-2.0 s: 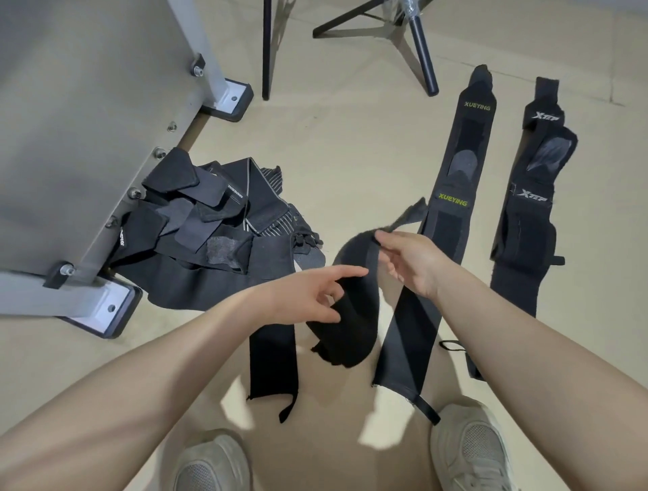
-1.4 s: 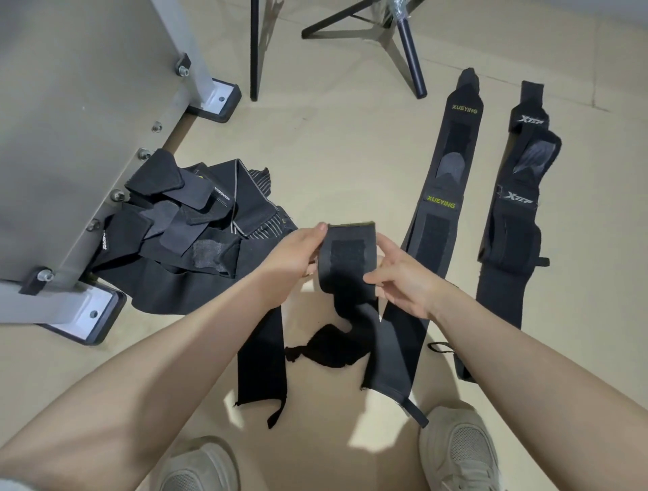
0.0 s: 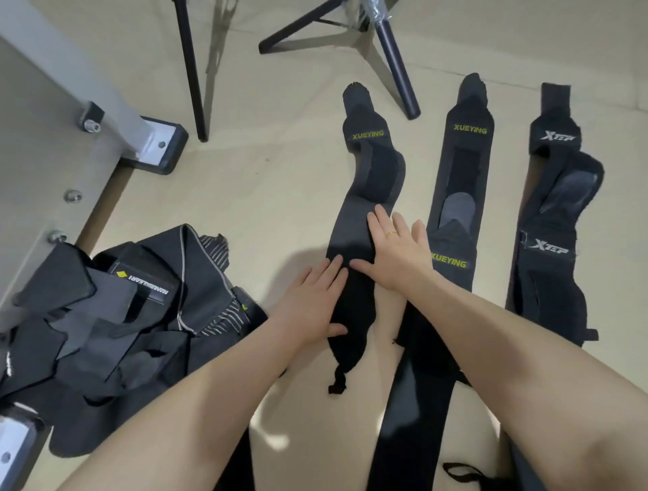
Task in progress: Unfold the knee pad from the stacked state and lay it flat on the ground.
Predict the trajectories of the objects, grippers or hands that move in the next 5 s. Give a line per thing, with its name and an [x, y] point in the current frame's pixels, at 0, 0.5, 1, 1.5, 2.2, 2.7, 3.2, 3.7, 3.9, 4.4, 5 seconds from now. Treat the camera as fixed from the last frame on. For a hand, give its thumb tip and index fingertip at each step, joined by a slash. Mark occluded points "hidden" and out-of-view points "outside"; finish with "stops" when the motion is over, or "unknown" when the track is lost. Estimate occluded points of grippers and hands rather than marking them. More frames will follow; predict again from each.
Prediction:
black wrap with yellow XUEYING logo: [356, 231] [360, 232] [336, 240] stops
black wrap with gray lettering: [101, 299] [101, 299] [101, 299] [91, 277] [19, 389] [127, 428] [218, 429] [171, 446] [272, 413] [221, 440] outside
left hand: [347, 321]/[347, 261] [334, 308]/[339, 268] [131, 381]/[151, 327] [134, 307]/[101, 268] outside/[11, 400] outside/[47, 435] [167, 480]/[180, 422] [136, 469]/[138, 431] [146, 465]/[147, 410] [182, 439]/[174, 376] outside/[149, 377]
right hand: [349, 257]/[371, 208] [344, 277]/[344, 262] [217, 374]/[223, 331] [219, 378]/[219, 354] [68, 377]/[20, 377] [212, 402]/[167, 389] [252, 395]/[247, 354] [182, 445]/[183, 440] [330, 423]/[339, 419] [188, 403]/[195, 409] outside/[117, 452]

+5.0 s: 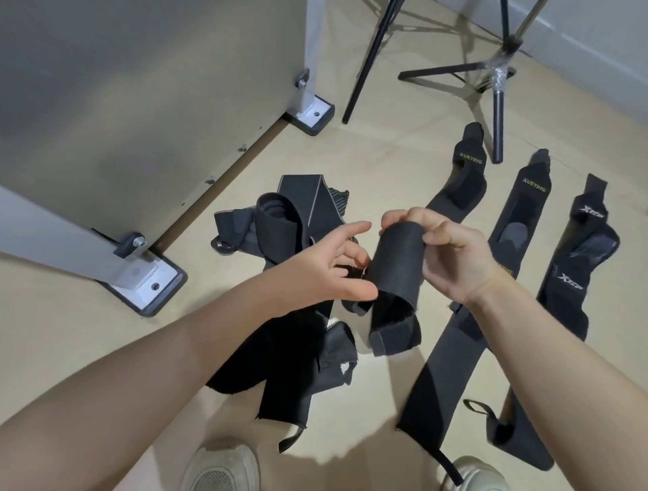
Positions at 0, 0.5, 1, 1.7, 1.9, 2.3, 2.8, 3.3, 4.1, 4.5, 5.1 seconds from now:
black wrap with gray lettering: [397, 268] [457, 267] outside outside outside outside outside outside outside [622, 318] [622, 318]
black wrap with white INCYO label: [334, 359] [334, 359] hidden hidden hidden hidden hidden hidden hidden hidden [302, 300]
left hand: [378, 294]/[380, 230] [384, 308]/[380, 306] [641, 258]/outside outside outside outside [630, 344]/[622, 304] [605, 368]/[590, 360] [590, 390]/[608, 373] [560, 351]/[588, 342] [265, 302]/[278, 258]
right hand: [421, 240]/[405, 242] [510, 250]/[488, 234] outside outside outside outside outside [595, 385]/[597, 385] [618, 418]/[628, 393] [583, 366]/[570, 354] [333, 315]/[332, 308]

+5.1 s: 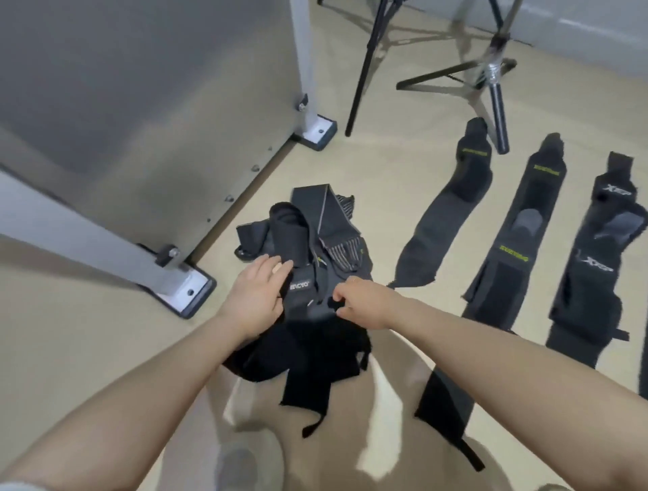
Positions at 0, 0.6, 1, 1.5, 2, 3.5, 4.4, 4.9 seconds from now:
black wrap with white INCYO label: [309, 294] [290, 293] [309, 297] [329, 310] [333, 306] [380, 277] [372, 306] [381, 306]
left hand: [278, 298]/[287, 259] [266, 300]/[265, 277] [292, 253]/[297, 252] [305, 322]/[299, 316] [341, 295]/[341, 299] [350, 235]/[378, 261] [369, 286]/[384, 272] [370, 314]/[363, 322]
right hand: [338, 307]/[340, 301] [316, 287]/[311, 287] [334, 285]/[331, 276] [346, 282]/[333, 261] [344, 307]/[334, 275] [399, 256]/[396, 242] [388, 273]/[371, 276] [416, 262]/[418, 243]

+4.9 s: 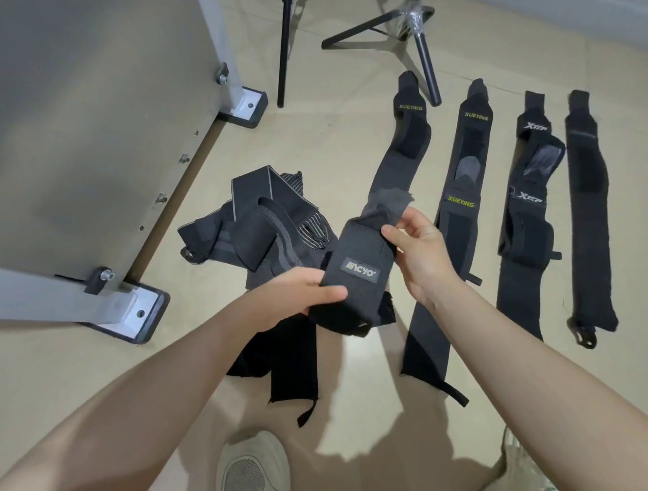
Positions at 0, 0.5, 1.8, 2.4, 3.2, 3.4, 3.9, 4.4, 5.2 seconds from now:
black wrap with white INCYO label: [356, 281] [416, 271] [623, 291] [608, 243] [618, 224] [627, 219] [634, 214] stops
left hand: [346, 291]/[342, 301] [419, 254]/[421, 224] outside [611, 254]/[602, 203] [609, 253]/[611, 217] [606, 272]/[602, 274] [585, 272]/[580, 262] [369, 265]/[368, 255] [272, 300]/[270, 273]
right hand: [381, 229]/[380, 210] [474, 209]/[482, 180] outside [626, 234]/[629, 222] [642, 277]/outside [608, 299]/[616, 282] [623, 290]/[610, 276] [418, 258]/[399, 243] [306, 304]/[314, 288]

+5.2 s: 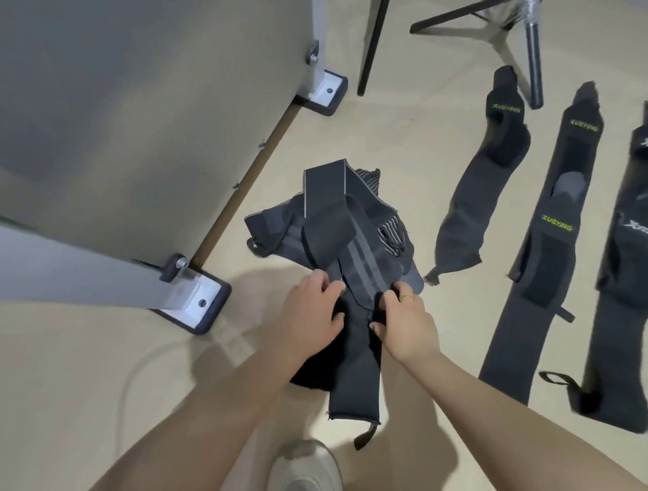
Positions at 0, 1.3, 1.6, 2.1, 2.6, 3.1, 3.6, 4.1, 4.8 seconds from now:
black wrap with gray stripes and yellow diamond logo: [349, 248] [376, 267] [411, 262] [463, 304] [428, 314] [457, 298] [589, 344] outside outside
left hand: [343, 309]/[342, 279] [349, 262]/[326, 266] [410, 242]/[411, 216] [454, 285]/[439, 285] [427, 242]/[409, 215] [477, 228]/[475, 225] [647, 318]/outside outside outside
right hand: [375, 318]/[385, 300] [409, 299]/[401, 305] [473, 261]/[448, 270] [491, 271]/[477, 252] [464, 314]/[444, 284] [495, 252]/[487, 229] [646, 261]/[646, 230] outside outside

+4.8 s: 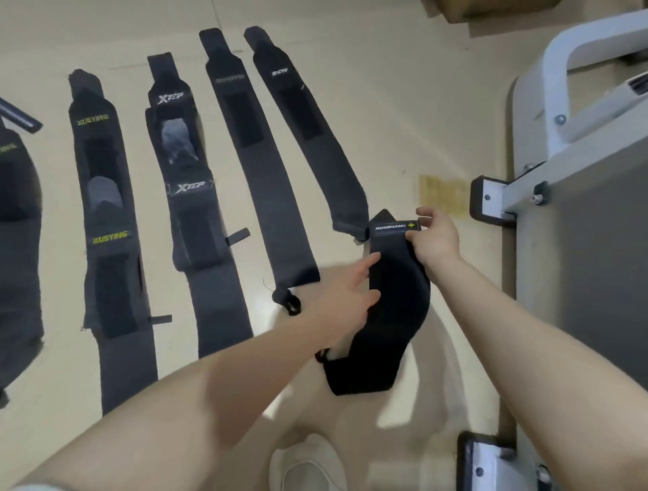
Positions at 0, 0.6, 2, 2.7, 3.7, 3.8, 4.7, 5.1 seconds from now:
black wrap with white INCYO label: [317, 147] [337, 132] [318, 149] [166, 218] hidden hidden hidden hidden
black wrap with gray stripes and yellow diamond logo: [393, 299] [414, 288] [392, 237] hidden hidden hidden hidden hidden
left hand: [377, 292]/[377, 250] [375, 236]/[385, 213] [326, 244]/[341, 229] outside outside outside outside outside
right hand: [413, 234]/[415, 210] [461, 247]/[466, 227] [370, 251]/[385, 228] outside outside outside outside outside

